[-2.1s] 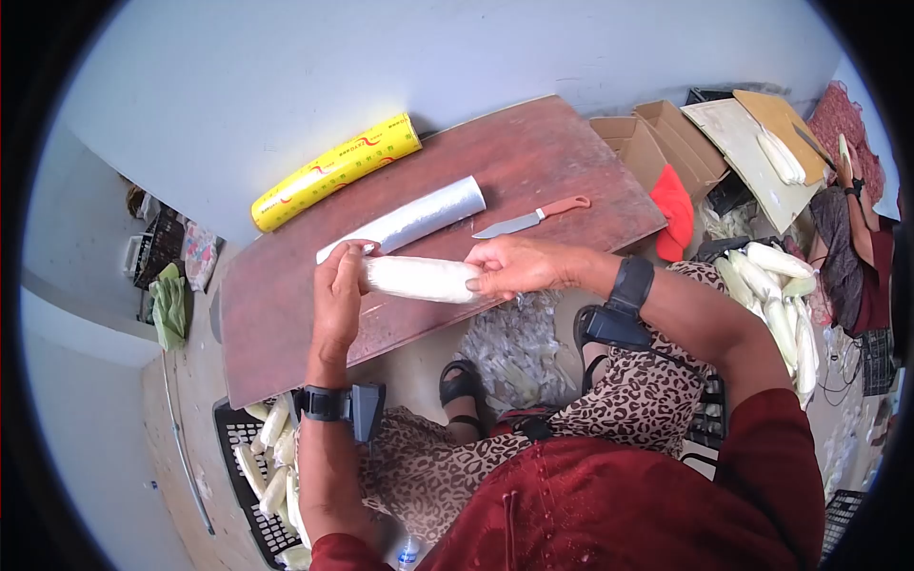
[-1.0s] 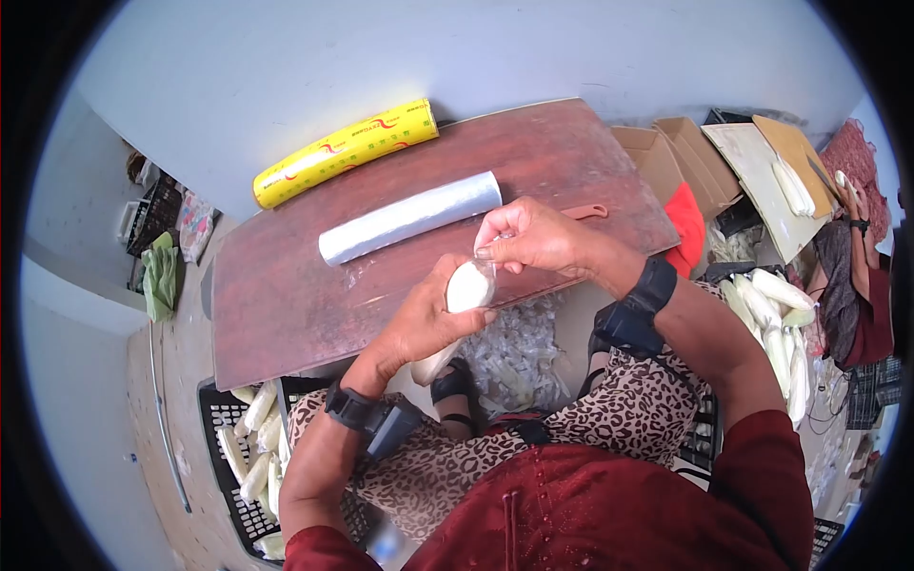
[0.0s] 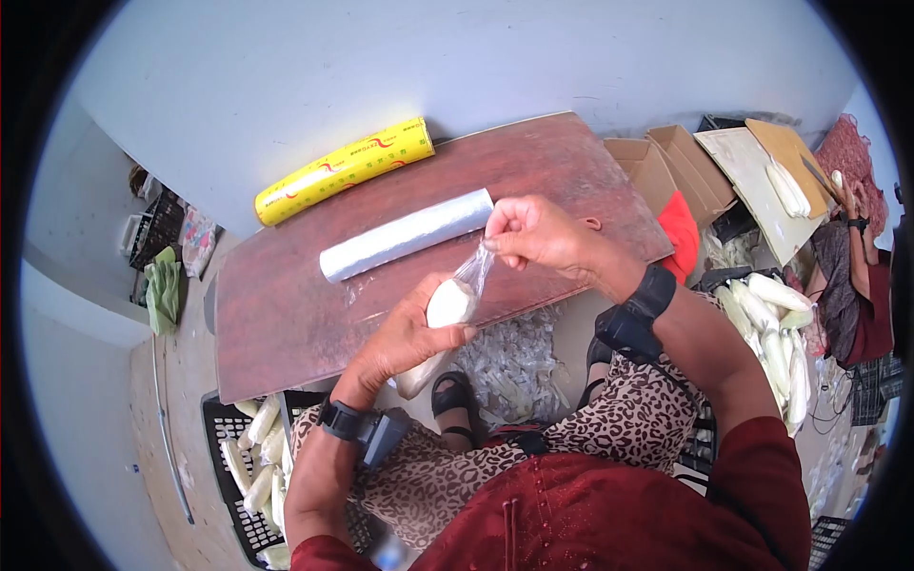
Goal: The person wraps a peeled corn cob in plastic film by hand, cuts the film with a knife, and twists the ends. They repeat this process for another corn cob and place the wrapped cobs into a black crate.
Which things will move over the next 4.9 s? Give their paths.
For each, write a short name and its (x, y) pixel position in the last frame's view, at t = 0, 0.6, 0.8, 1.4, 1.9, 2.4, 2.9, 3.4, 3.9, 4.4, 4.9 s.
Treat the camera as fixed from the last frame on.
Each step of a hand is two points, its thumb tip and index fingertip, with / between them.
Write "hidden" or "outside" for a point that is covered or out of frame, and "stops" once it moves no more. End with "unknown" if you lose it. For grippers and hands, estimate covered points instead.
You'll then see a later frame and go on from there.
corn cob wrapped in plastic film: (437, 331) (452, 307) (451, 305) (450, 333) (464, 337) (454, 336) (442, 333) (442, 338) (452, 324) (448, 334) (456, 327)
left hand: (475, 336)/(469, 291) (460, 325)/(456, 273) (462, 320)/(458, 269) (479, 314)/(467, 290) (467, 297)/(485, 281) (467, 300)/(484, 284) (460, 285)/(463, 295) (490, 311)/(474, 295) (471, 298)/(462, 270) (477, 303)/(467, 280) (455, 273)/(473, 266)
right hand: (488, 242)/(488, 235) (474, 251)/(484, 264) (479, 263)/(486, 263) (487, 261)/(486, 257) (489, 257)/(482, 251) (491, 268)/(480, 260) (485, 228)/(486, 222) (478, 268)/(483, 265) (485, 263)/(480, 251) (493, 257)/(487, 246) (496, 247)/(487, 239)

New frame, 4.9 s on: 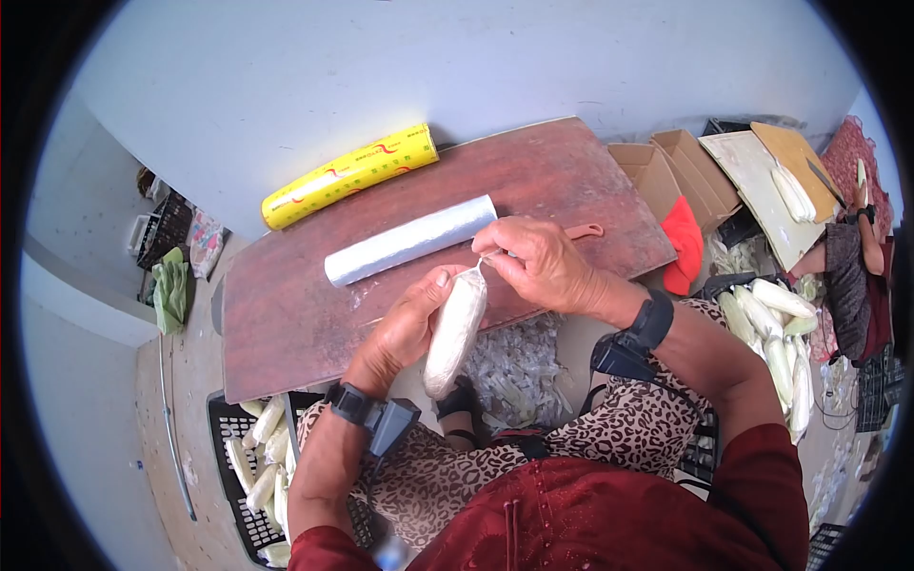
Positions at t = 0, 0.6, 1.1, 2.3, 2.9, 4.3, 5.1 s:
corn cob wrapped in plastic film: (456, 333) (470, 334) (474, 314) (484, 330) (467, 332) (472, 372) (497, 385)
left hand: (455, 280)/(473, 273) (467, 292)/(488, 278) (491, 280)/(497, 265) (497, 276)/(508, 284) (487, 286)/(492, 293) (489, 319)/(498, 328) (493, 326)/(501, 336)
right hand: (495, 255)/(485, 247) (496, 256)/(488, 248) (500, 235)/(493, 220) (502, 247)/(495, 237) (476, 253)/(504, 276) (504, 329)/(510, 320) (505, 314)/(501, 315)

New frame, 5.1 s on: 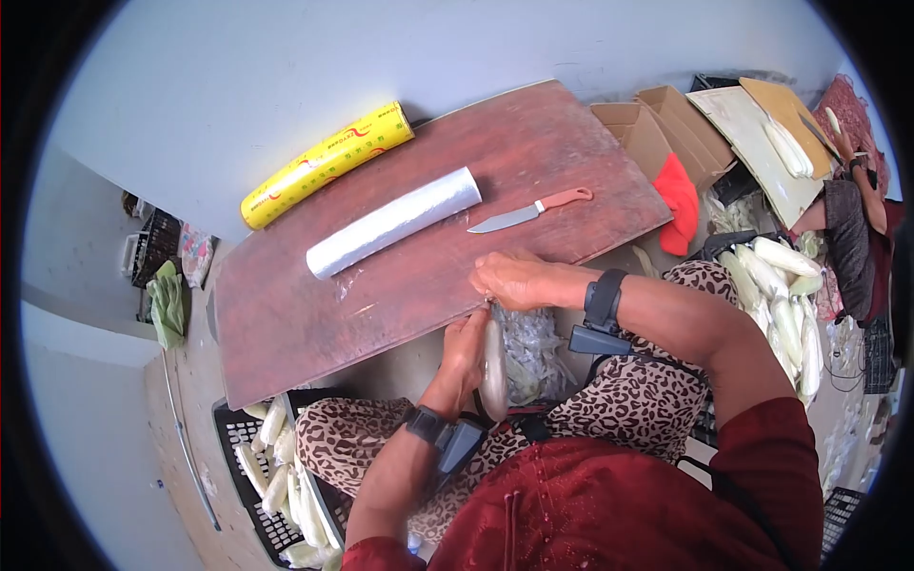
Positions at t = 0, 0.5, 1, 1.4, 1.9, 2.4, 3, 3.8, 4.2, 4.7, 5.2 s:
corn cob wrapped in plastic film: (493, 365) (494, 361) (495, 360) (496, 361) (497, 360) (496, 361) (501, 388) (434, 312) (453, 298) (502, 354) (489, 357)
knife with orange handle: (533, 211) (515, 217) (532, 221) (487, 298) (485, 305) (468, 304) (507, 303) (485, 290) (495, 270) (511, 292) (526, 238)
left hand: (483, 304)/(493, 313) (482, 303)/(488, 314) (481, 302)/(490, 314) (480, 299)/(490, 307) (481, 300)/(495, 314) (482, 300)/(493, 311) (511, 344)/(515, 349) (364, 288)/(374, 283) (385, 275)/(403, 266) (523, 376)/(505, 342) (503, 311)/(493, 312)
right hand: (495, 290)/(491, 291) (528, 209)/(524, 198) (574, 217)/(572, 203) (549, 292)/(537, 278) (548, 303)/(537, 291) (531, 309)/(522, 294) (572, 300)/(562, 287) (506, 287)/(505, 304) (503, 290)/(501, 300) (510, 314)/(521, 321) (507, 260)/(519, 277)

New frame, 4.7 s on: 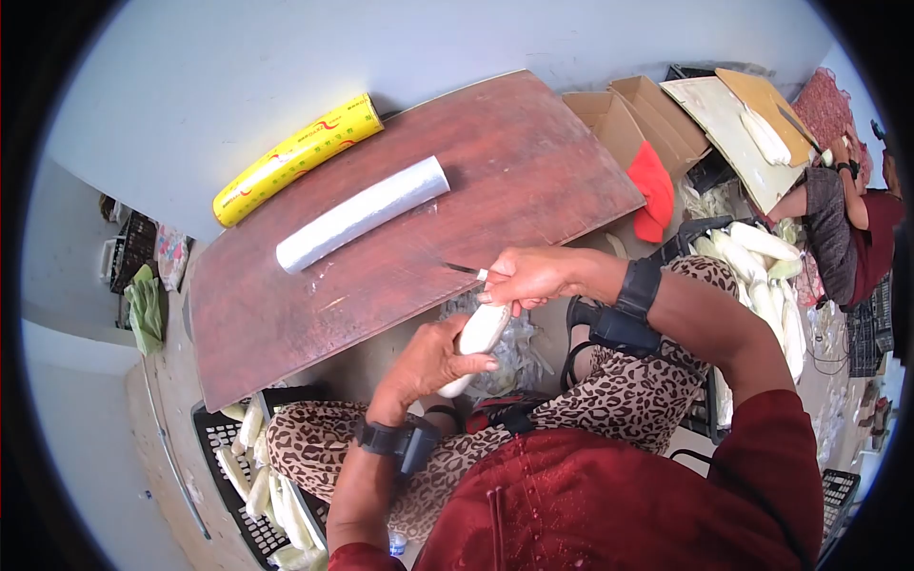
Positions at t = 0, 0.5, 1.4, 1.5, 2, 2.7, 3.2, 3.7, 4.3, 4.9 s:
corn cob wrapped in plastic film: (476, 343) (462, 346) (464, 345) (463, 345) (462, 346) (468, 352) (463, 352) stops
knife with orange handle: (478, 273) (483, 217) (456, 242) (453, 242) (473, 209) (468, 224) (466, 222) (472, 234) (446, 242) (463, 219)
left hand: (497, 364)/(478, 331) (475, 299)/(464, 300) (478, 307)/(475, 303) (471, 300)/(475, 295) (457, 294)/(470, 284) (470, 295)/(486, 295) (468, 290)/(482, 295) (480, 300)/(481, 299) (455, 287)/(479, 289) (457, 294)/(473, 303)
right hand: (481, 301)/(494, 308) (476, 244)/(490, 263) (481, 269)/(491, 261) (479, 268)/(495, 256) (466, 249)/(459, 240) (460, 255)/(466, 262) (459, 255)/(465, 261) (462, 271)/(472, 269) (458, 267)/(455, 261) (454, 250)/(462, 252)

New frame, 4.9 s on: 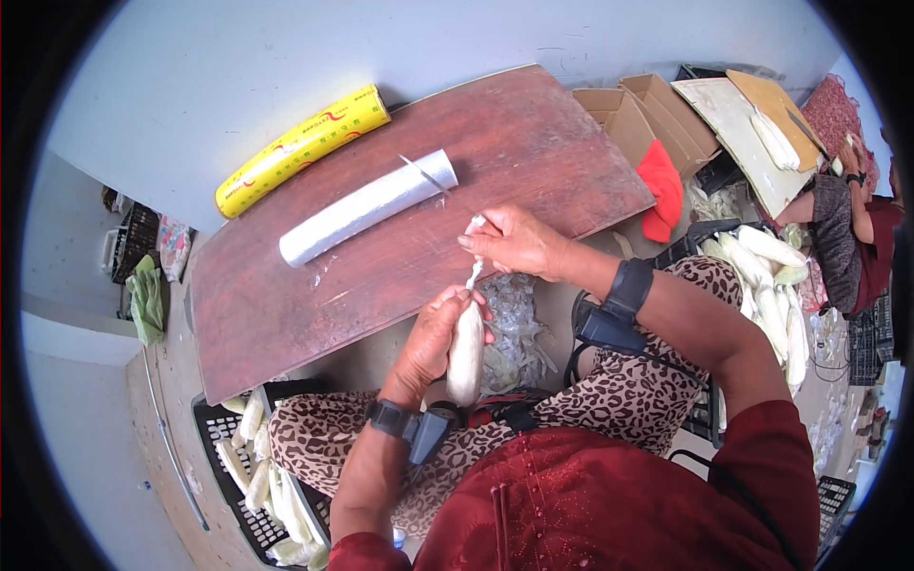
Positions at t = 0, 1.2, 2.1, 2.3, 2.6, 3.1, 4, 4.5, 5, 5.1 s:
corn cob wrapped in plastic film: (466, 351) (469, 350) (469, 348) (468, 349) (467, 351) (466, 351) (479, 370) (471, 342) (489, 334) (490, 330)
knife with orange handle: (473, 216) (433, 288) (483, 274) (482, 277) (486, 280) (475, 282) (512, 210) stops
left hand: (465, 292)/(481, 302) (456, 283)/(467, 292) (455, 283)/(468, 299) (456, 284)/(469, 299) (456, 284)/(469, 301) (455, 286)/(469, 300) (488, 316)/(499, 330) (510, 324)/(490, 304) (519, 325)/(497, 296) (516, 324)/(494, 295)
right hand: (463, 247)/(471, 249) (454, 279)/(447, 274) (498, 286)/(501, 277) (499, 288)/(501, 279) (521, 300)/(513, 285) (507, 297)/(499, 286) (535, 228)/(528, 217) (477, 286)/(516, 284) (494, 287)/(513, 287) (500, 288)/(515, 285)

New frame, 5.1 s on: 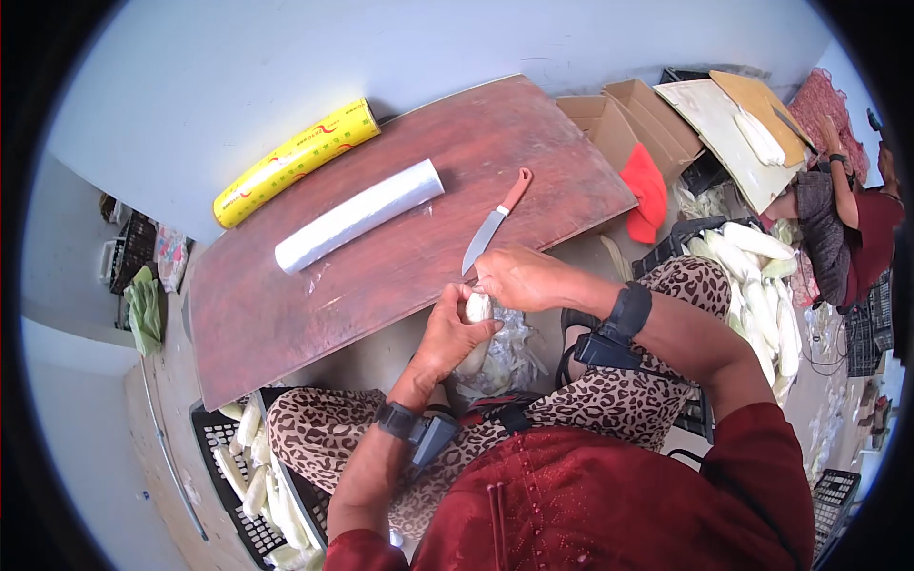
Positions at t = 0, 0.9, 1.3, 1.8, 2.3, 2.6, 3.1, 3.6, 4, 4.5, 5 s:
corn cob wrapped in plastic film: (476, 328) (480, 331) (472, 321) (432, 307) (430, 314) (283, 299) (210, 460) hidden hidden hidden hidden
left hand: (500, 322)/(479, 296) (494, 303)/(481, 271) (449, 279)/(460, 255) (359, 217)/(414, 217) (362, 231)/(398, 219) (197, 245)/(245, 234) (181, 418)/(192, 422) (260, 464)/(254, 469) (267, 455)/(250, 451) (233, 413)/(226, 404) (339, 253)/(335, 231)
right hand: (483, 287)/(498, 284) (468, 245)/(469, 243) (453, 227)/(453, 226) (416, 262)/(418, 215) (394, 240)/(401, 231) (407, 205)/(399, 195) (414, 196)/(413, 198) (425, 221)/(429, 221) (437, 227)/(450, 229) (525, 178)/(525, 171) (718, 155)/(730, 148)

